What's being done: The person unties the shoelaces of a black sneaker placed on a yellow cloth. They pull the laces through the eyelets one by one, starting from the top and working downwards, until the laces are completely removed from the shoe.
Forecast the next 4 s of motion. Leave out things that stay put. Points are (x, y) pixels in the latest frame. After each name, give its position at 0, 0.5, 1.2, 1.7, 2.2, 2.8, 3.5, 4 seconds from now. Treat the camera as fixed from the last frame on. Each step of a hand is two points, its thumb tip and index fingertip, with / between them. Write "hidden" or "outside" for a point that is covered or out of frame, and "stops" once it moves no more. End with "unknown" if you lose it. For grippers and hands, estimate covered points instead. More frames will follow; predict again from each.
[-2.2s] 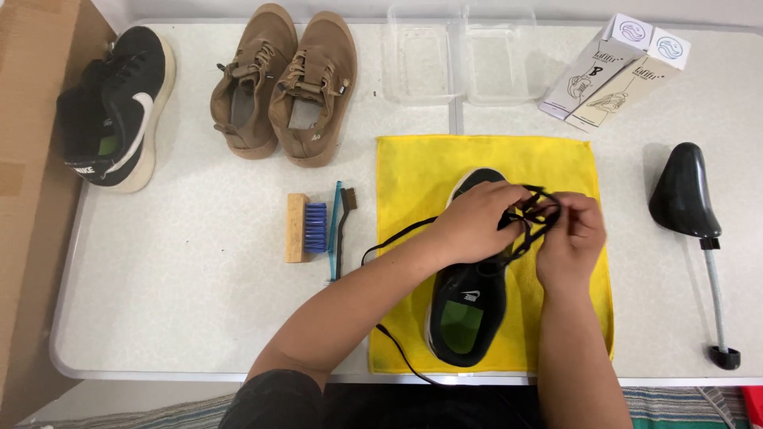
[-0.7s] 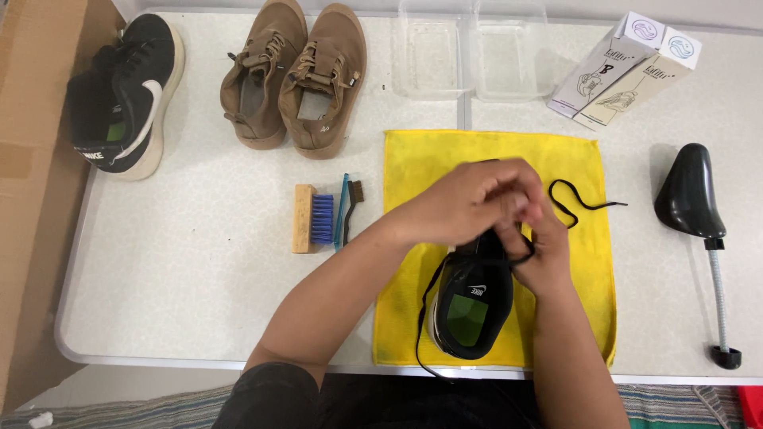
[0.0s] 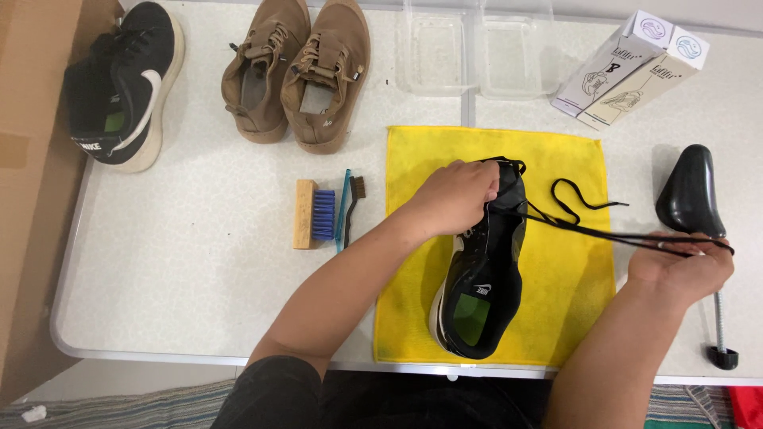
black shoelace: (596, 232) (552, 234) (527, 171) (513, 168) (526, 150) (545, 165) (512, 155) (463, 227)
left hand: (472, 197)/(487, 199) (488, 178)/(489, 183) (510, 166)/(507, 165) (481, 174)/(493, 174) (502, 171)/(482, 180) (500, 202)/(476, 201) (509, 177)/(497, 183) (439, 238)/(470, 256)
right hand: (694, 246)/(700, 256) (558, 267)/(532, 219) (482, 205)/(481, 203) (494, 178)/(493, 181) (497, 191)/(501, 172) (590, 130)/(584, 139) (510, 178)/(519, 159) (470, 257)/(494, 199)

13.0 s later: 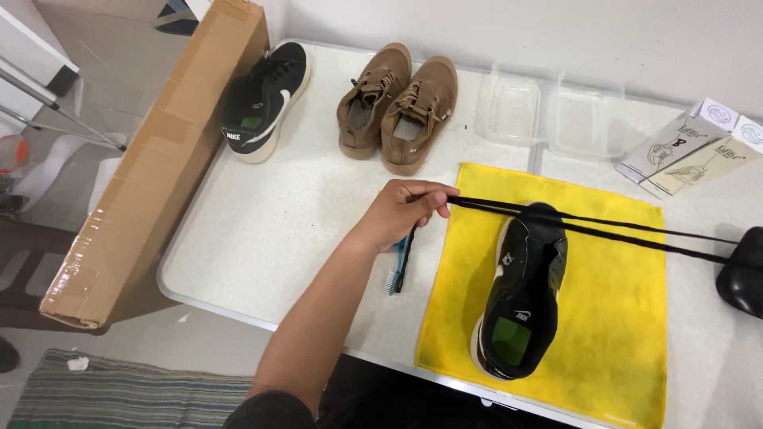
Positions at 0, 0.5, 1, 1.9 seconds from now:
black shoelace: (584, 226) (618, 228) (702, 194) (395, 193)
left hand: (444, 194)/(453, 191) (566, 148)/(539, 147) (693, 211)/(676, 163) (417, 194)/(398, 190)

